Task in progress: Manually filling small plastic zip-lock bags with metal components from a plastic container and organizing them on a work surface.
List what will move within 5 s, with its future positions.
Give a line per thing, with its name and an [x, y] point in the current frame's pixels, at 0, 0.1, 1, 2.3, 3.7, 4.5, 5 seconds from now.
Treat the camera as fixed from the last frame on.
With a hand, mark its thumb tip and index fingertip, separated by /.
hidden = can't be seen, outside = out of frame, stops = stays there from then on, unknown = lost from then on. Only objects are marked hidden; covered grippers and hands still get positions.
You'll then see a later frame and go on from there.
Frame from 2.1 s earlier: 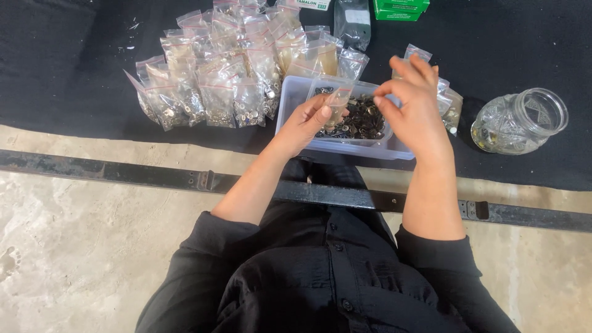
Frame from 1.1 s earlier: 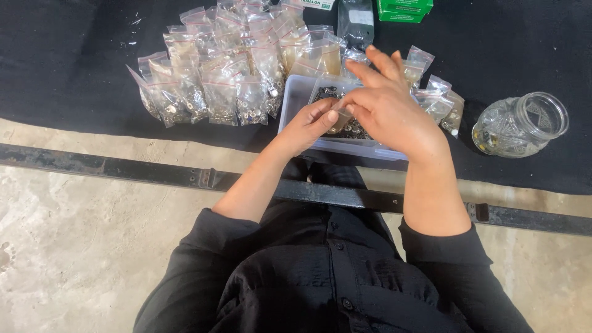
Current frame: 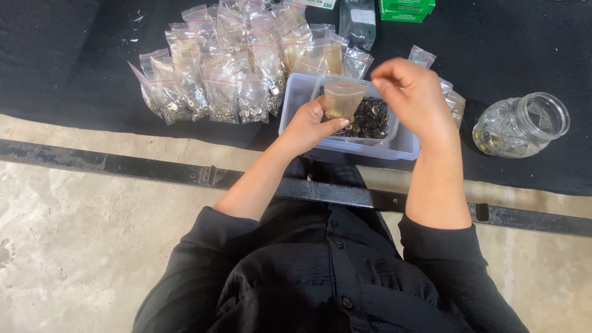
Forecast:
small zip-lock bag with brownish tint: [342, 102] [344, 102] [349, 107] [352, 111] [350, 111] [346, 107] [344, 102]
left hand: [347, 121]/[346, 107] [347, 121]/[346, 105] [356, 122]/[353, 110] [352, 126]/[355, 114] [352, 128]/[353, 117] [350, 125]/[352, 114] [348, 120]/[348, 111]
right hand: [377, 81]/[372, 77] [378, 104]/[374, 100] [380, 87]/[380, 88] [383, 98]/[376, 92] [374, 104]/[374, 103] [367, 109]/[358, 103] [376, 88]/[372, 79]

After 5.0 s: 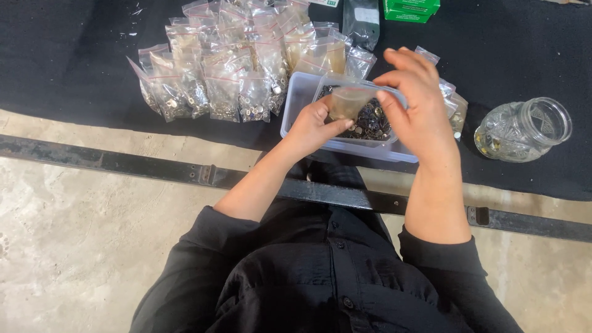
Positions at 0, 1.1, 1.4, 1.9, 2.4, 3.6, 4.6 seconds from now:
small zip-lock bag with brownish tint: [348, 104] [325, 89] [327, 91] [339, 101] [338, 103] [339, 101] [336, 94]
small silver metal clasp: hidden [358, 104] [366, 100] [377, 84] [361, 91] [356, 96] hidden
left hand: [351, 122]/[351, 112] [328, 101]/[322, 82] [331, 100]/[325, 81] [334, 115]/[332, 91] stops
right hand: [381, 91]/[377, 81] [362, 105]/[363, 103] [371, 98]/[371, 101] [387, 82]/[383, 83] [370, 88]/[369, 86] [361, 94]/[357, 96] [383, 79]/[377, 77]

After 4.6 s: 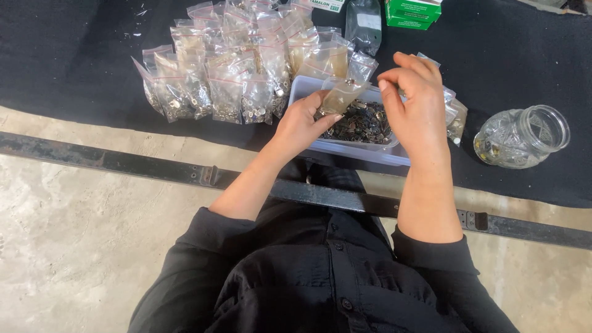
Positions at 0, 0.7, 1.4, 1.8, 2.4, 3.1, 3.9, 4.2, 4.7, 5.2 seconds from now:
small zip-lock bag with brownish tint: [339, 97] [339, 101] [428, 78] [472, 66] [446, 75] [450, 77] [458, 79] stops
small zip-lock bag with brownish tint: [418, 79] [418, 79] [418, 79] [418, 79] [418, 79] [431, 68] [378, 107] [371, 110] [363, 120] [367, 122]
left hand: [337, 117]/[336, 92] [337, 117]/[339, 95] [338, 120]/[338, 92] [336, 119]/[340, 97] [334, 116]/[339, 97] [338, 116]/[343, 100] [359, 100]/[368, 71] [353, 101]/[364, 98] [353, 107]/[354, 108] [351, 107]/[363, 103]
right hand: [386, 84]/[380, 82] [356, 108]/[357, 93] [453, 74]/[449, 68] [482, 63]/[491, 54] [453, 76]/[462, 66] [437, 63]/[437, 63] [383, 89]/[378, 94] [372, 101]/[367, 98] [363, 109]/[369, 94] [368, 114]/[371, 112]

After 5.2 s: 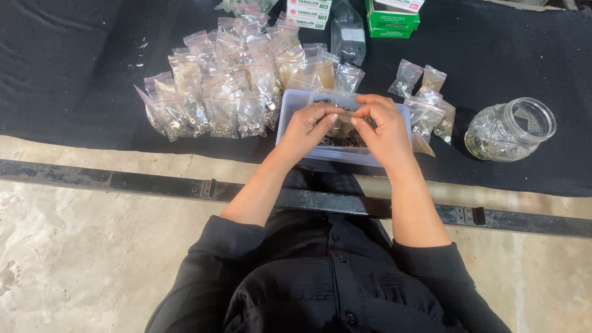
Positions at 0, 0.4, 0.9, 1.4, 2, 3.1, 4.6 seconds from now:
small zip-lock bag with brownish tint: [341, 124] [341, 131] [341, 135] [347, 138] [347, 140] [340, 135] [336, 110]
left hand: [334, 114]/[345, 110] [340, 124]/[345, 126] [339, 118]/[345, 128] [347, 136]/[359, 115] [342, 149]/[351, 138] [345, 144]/[348, 123] [335, 123]/[334, 103]
right hand: [352, 119]/[354, 117] [346, 126]/[349, 123] [347, 131]/[347, 128] [353, 133]/[350, 130] [358, 135]/[355, 130] [352, 132]/[354, 131] [342, 130]/[345, 128]

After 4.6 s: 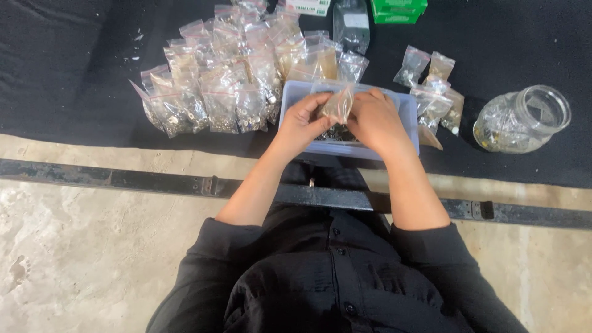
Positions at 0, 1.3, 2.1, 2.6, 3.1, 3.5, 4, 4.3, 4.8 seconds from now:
small zip-lock bag with brownish tint: [338, 105] [332, 113] [319, 94] [312, 92] [315, 93] [317, 95] [332, 106] [333, 108] [335, 114]
left hand: [337, 117]/[336, 96] [336, 120]/[342, 106] [333, 111]/[331, 108] [327, 107]/[326, 101] [325, 109]/[325, 100] [328, 108]/[328, 102] [335, 121]/[337, 102] [336, 122]/[338, 105] [340, 126]/[341, 107]
right hand: [345, 123]/[348, 121] [348, 106]/[342, 102] [355, 103]/[353, 100] [332, 124]/[332, 120] [344, 130]/[342, 127] [342, 125]/[341, 122] [377, 90]/[374, 88] [371, 91]/[370, 92] [358, 97]/[356, 105]

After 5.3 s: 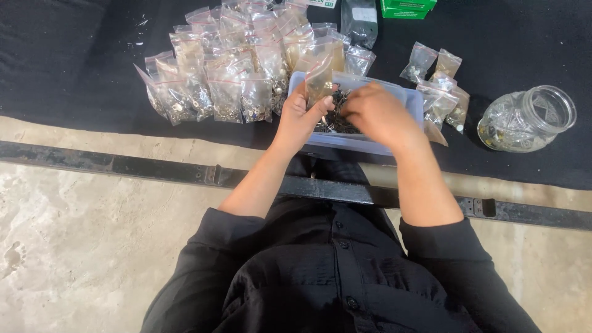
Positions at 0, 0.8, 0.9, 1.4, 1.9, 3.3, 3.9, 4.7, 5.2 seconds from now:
small zip-lock bag with brownish tint: [318, 80] [339, 97] [343, 98] [343, 101] [343, 99] [357, 96] [342, 111] [480, 50] [421, 69]
left hand: [330, 97]/[330, 87] [341, 112]/[341, 92] [343, 115]/[343, 95] [345, 116]/[344, 98] [344, 115]/[343, 100] [349, 125]/[347, 96] [334, 103]/[342, 100] [342, 129]/[345, 106] [342, 139]/[349, 113]
right hand: [346, 119]/[345, 117] [381, 86]/[381, 78] [390, 82]/[391, 74] [377, 77]/[384, 71] [374, 83]/[380, 81] [373, 82]/[370, 84] [360, 95]/[354, 97] [496, 47]/[492, 45] [433, 63]/[429, 62]

